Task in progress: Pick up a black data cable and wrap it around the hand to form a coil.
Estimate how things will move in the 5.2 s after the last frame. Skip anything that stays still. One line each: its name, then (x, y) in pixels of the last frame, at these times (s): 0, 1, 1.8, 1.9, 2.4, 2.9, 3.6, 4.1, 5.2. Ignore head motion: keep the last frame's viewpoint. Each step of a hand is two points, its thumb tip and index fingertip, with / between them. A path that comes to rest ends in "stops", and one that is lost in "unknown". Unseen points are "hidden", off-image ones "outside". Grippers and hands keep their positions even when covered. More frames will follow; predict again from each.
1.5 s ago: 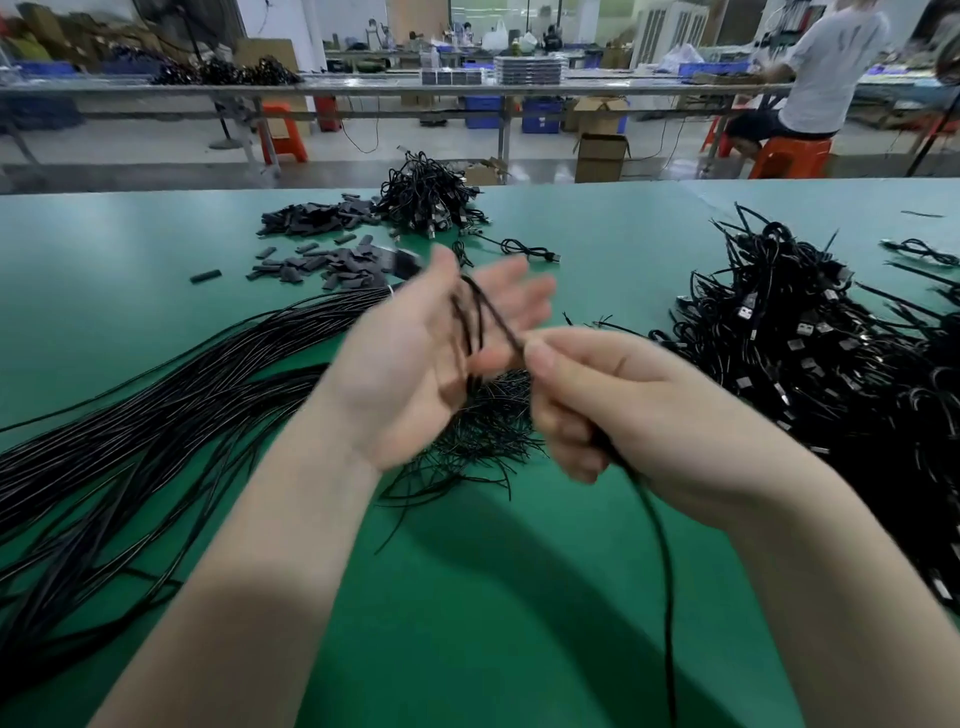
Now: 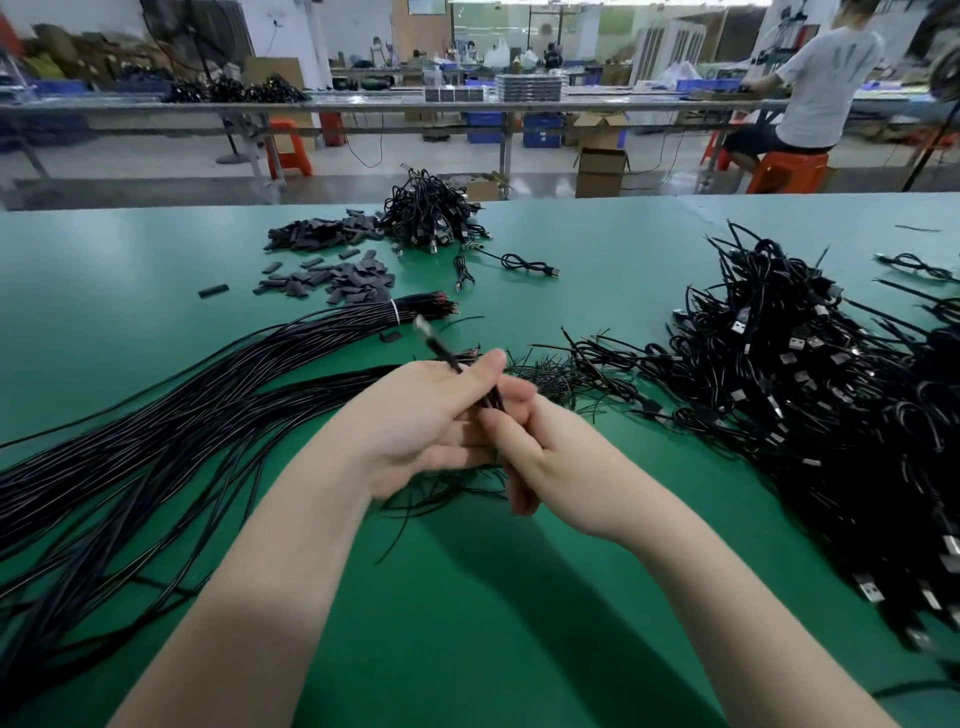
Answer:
black USB data cable: (487, 393) (535, 542) (461, 411) (448, 406) (452, 406) (493, 442) (484, 420) (476, 419) (490, 460)
black twist tie: hidden hidden hidden (515, 428) (525, 401) (498, 438) (495, 439) (474, 441) (495, 443)
left hand: (508, 350)/(539, 398) (540, 554)/(529, 519) (448, 428)/(446, 470) (439, 421)/(443, 461) (445, 423)/(451, 460) (493, 446)/(485, 457) (473, 431)/(500, 437) (465, 429)/(482, 431) (494, 423)/(508, 453)
right hand: (476, 411)/(473, 436) (523, 519)/(560, 561) (512, 418)/(511, 407) (516, 419)/(513, 416) (534, 395)/(528, 396) (512, 433)/(516, 430) (492, 432)/(503, 451) (470, 442)/(468, 440) (496, 447)/(499, 452)

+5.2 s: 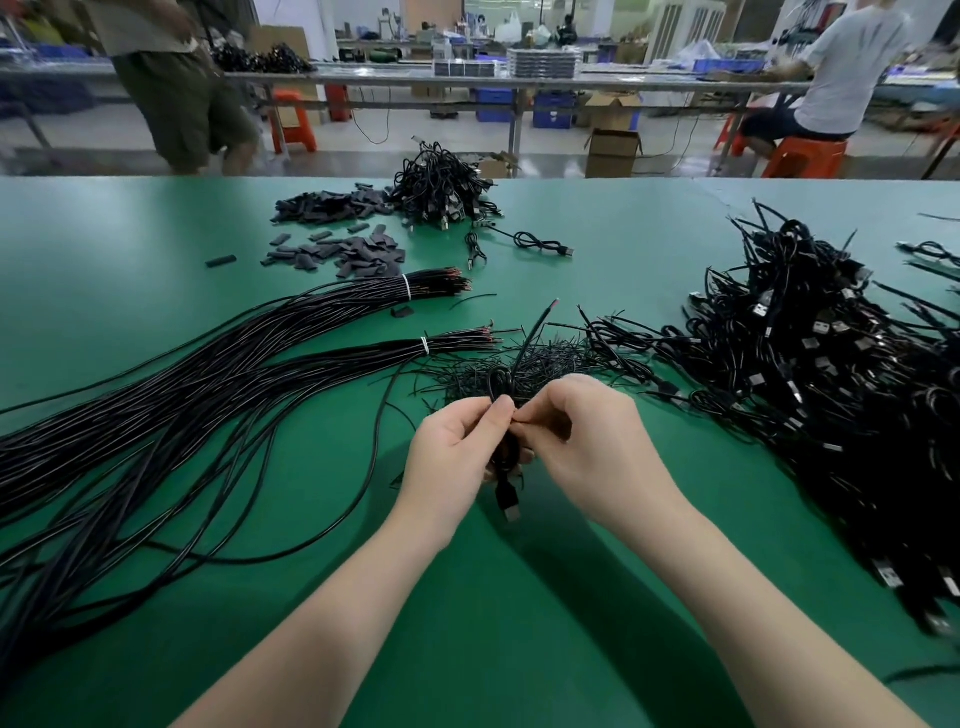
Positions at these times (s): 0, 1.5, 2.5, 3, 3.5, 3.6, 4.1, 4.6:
black USB data cable: (507, 435) (511, 420) (506, 416) (501, 421) (511, 437) (508, 435) (511, 439) (521, 438)
left hand: (513, 398)/(525, 429) (537, 423)/(534, 413) (518, 410)/(519, 408) (514, 405)/(518, 414) (516, 406)/(532, 419) (511, 408)/(529, 423) (515, 416)/(535, 432) (518, 403)/(549, 434)
right hand: (514, 422)/(517, 427) (530, 424)/(528, 443) (522, 415)/(517, 435) (520, 415)/(521, 428) (542, 421)/(528, 407) (531, 413)/(517, 407) (515, 430)/(515, 420) (525, 419)/(533, 432)

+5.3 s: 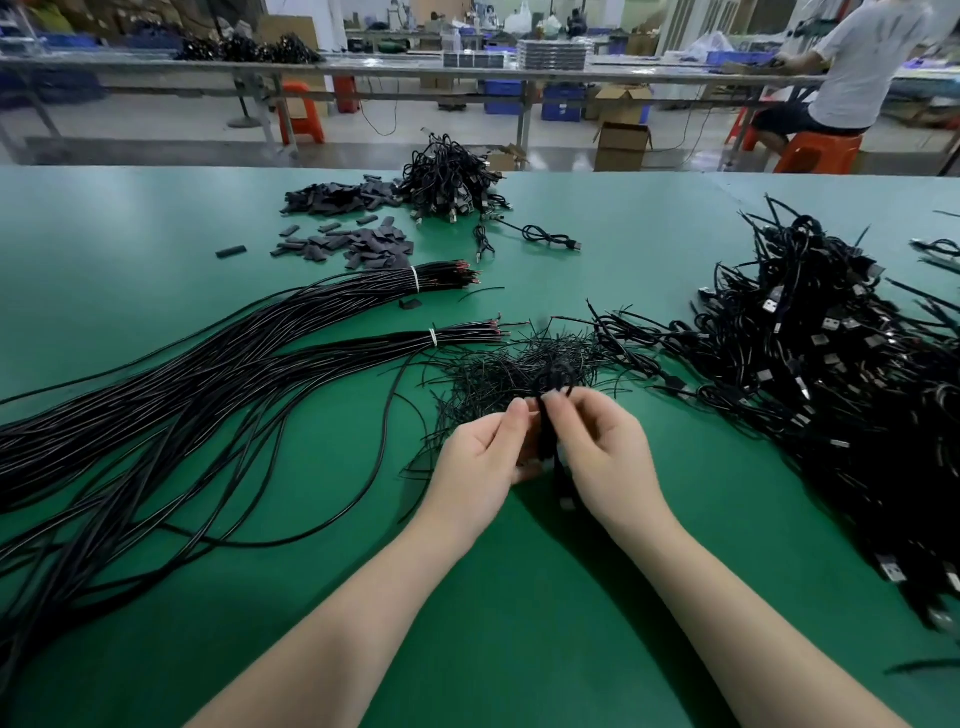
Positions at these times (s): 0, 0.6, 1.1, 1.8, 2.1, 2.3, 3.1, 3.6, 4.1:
black USB data cable: hidden hidden hidden (213, 288) (239, 357) (337, 203) (591, 432) (528, 411) (564, 322)
left hand: (526, 401)/(556, 423) (508, 422)/(534, 401) (283, 367)/(266, 362) (239, 275)/(229, 289) (240, 397)/(251, 397) (136, 462)/(159, 472) (575, 234)/(595, 275) (536, 286)/(599, 339) (533, 309)/(587, 349)
right hand: (548, 394)/(540, 416) (918, 312)/outside (575, 443)/(590, 417) (509, 426)/(525, 342) (298, 256)/(333, 252) outside (555, 267)/(541, 329) (505, 379)/(458, 426) (583, 321)/(547, 340)

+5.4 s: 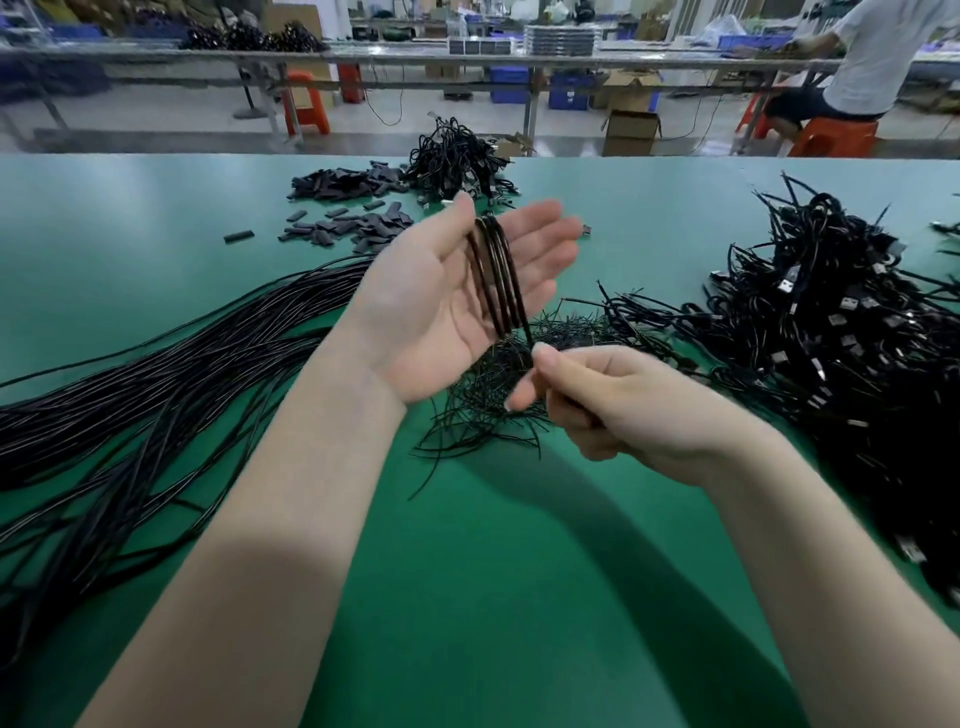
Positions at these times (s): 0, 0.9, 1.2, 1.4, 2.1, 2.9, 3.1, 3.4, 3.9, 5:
black USB data cable: (498, 281) (553, 310) (544, 302) (531, 301) (527, 355) (546, 447) (547, 445) (463, 381) (471, 375) (473, 365)
left hand: (471, 202)/(559, 220) (551, 235)/(585, 279) (536, 223)/(569, 250) (520, 224)/(549, 262) (524, 289)/(544, 329) (522, 461)/(534, 412) (511, 440)/(529, 424) (463, 384)/(458, 418) (470, 378)/(462, 420) (463, 368)/(460, 382)
right hand: (531, 346)/(513, 408) (521, 319)/(520, 332) (522, 325)/(535, 355) (523, 312)/(538, 327) (499, 363)/(511, 398) (537, 454)/(564, 479) (536, 421)/(557, 467) (610, 337)/(594, 341) (552, 395)/(552, 389) (553, 394)/(553, 390)

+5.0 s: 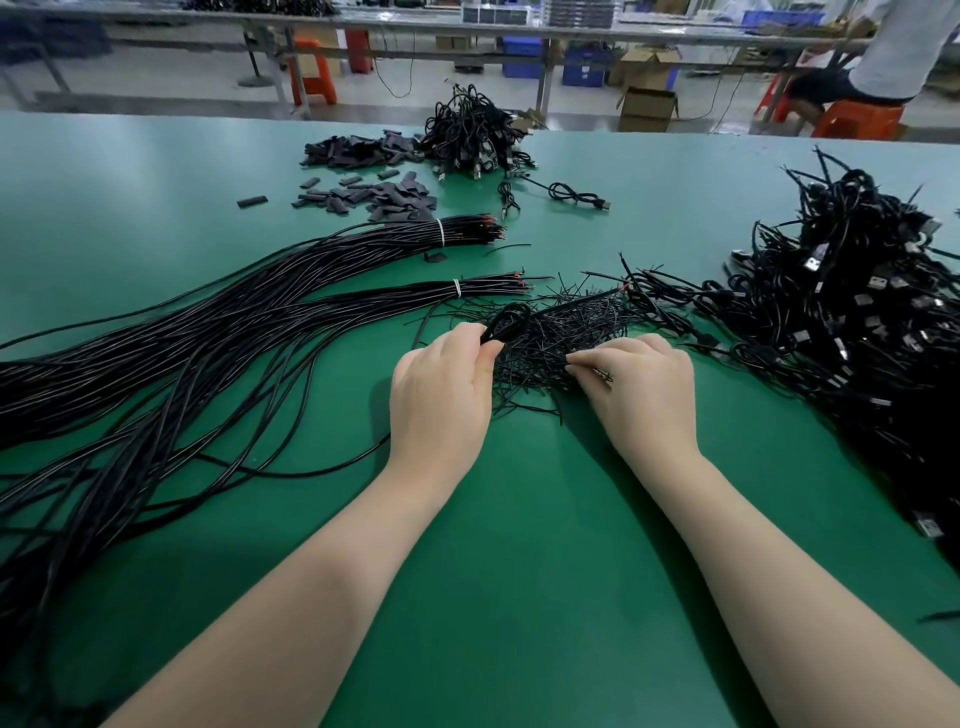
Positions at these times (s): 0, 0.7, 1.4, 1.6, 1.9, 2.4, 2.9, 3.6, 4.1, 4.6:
black USB data cable: (497, 330) (559, 346) (623, 415) (653, 420) (548, 343) (560, 347) (563, 357) (549, 393) (546, 381) (557, 387)
black twist tie: (567, 365) (624, 373) (617, 399) (653, 408) (559, 365) (560, 370) (565, 366) (559, 379) (572, 371) (580, 379)
left hand: (487, 332)/(482, 349) (558, 346)/(548, 362) (622, 418)/(583, 423) (658, 418)/(628, 438) (539, 352)/(551, 359) (544, 342)/(562, 369) (551, 348)/(567, 385) (557, 345)/(559, 399) (559, 363)/(570, 379) (571, 387)/(580, 380)
right hand: (574, 364)/(573, 361) (644, 354)/(646, 364) (611, 387)/(623, 389) (659, 422)/(663, 405) (563, 359)/(567, 371) (558, 369)/(562, 370) (568, 369)/(573, 375) (591, 378)/(578, 380) (560, 383)/(573, 365) (585, 357)/(581, 381)

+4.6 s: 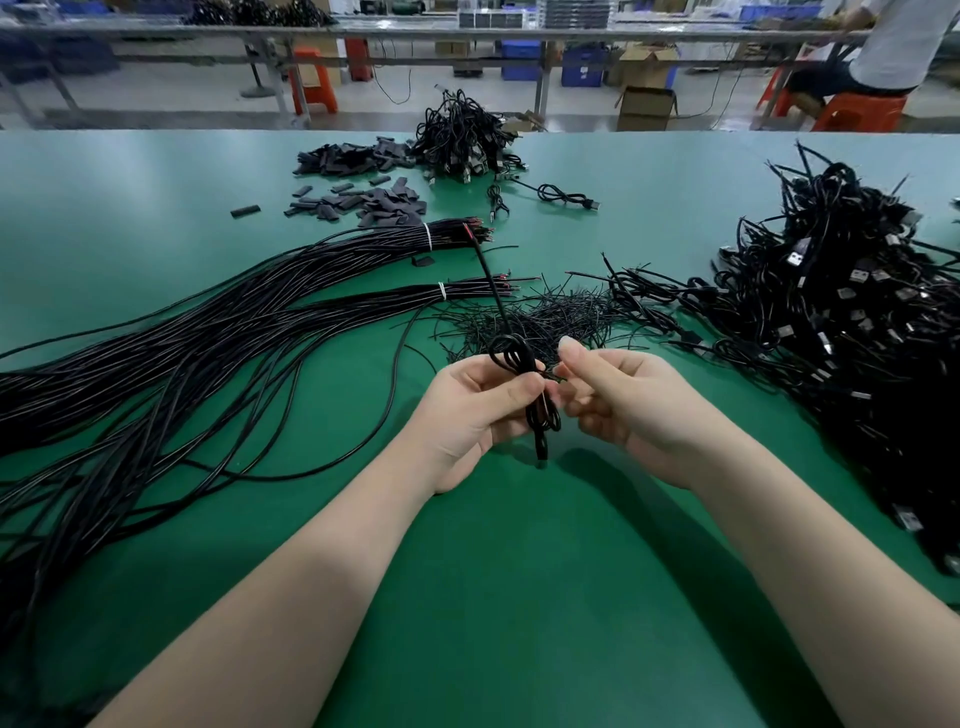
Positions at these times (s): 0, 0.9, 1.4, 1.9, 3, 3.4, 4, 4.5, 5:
black USB data cable: (530, 386) (530, 377) (533, 376) (530, 376) (540, 375) (536, 376) (787, 195) hidden hidden
black twist tie: (552, 377) (542, 364) (545, 362) (543, 362) (539, 359) (541, 364) hidden hidden hidden
left hand: (544, 385)/(552, 378) (542, 362)/(550, 382) (544, 373)/(545, 365) (534, 360)/(538, 367) (537, 341)/(564, 358) (536, 360)/(554, 363) (516, 347)/(530, 350) (519, 376)/(541, 366) (341, 320)/(326, 313)
right hand: (555, 355)/(554, 379) (562, 370)/(554, 366) (547, 363)/(547, 386) (553, 366)/(551, 365) (576, 377)/(561, 358) (552, 369)/(545, 362) (775, 184)/(729, 217) (895, 254)/outside (619, 400)/(622, 391)

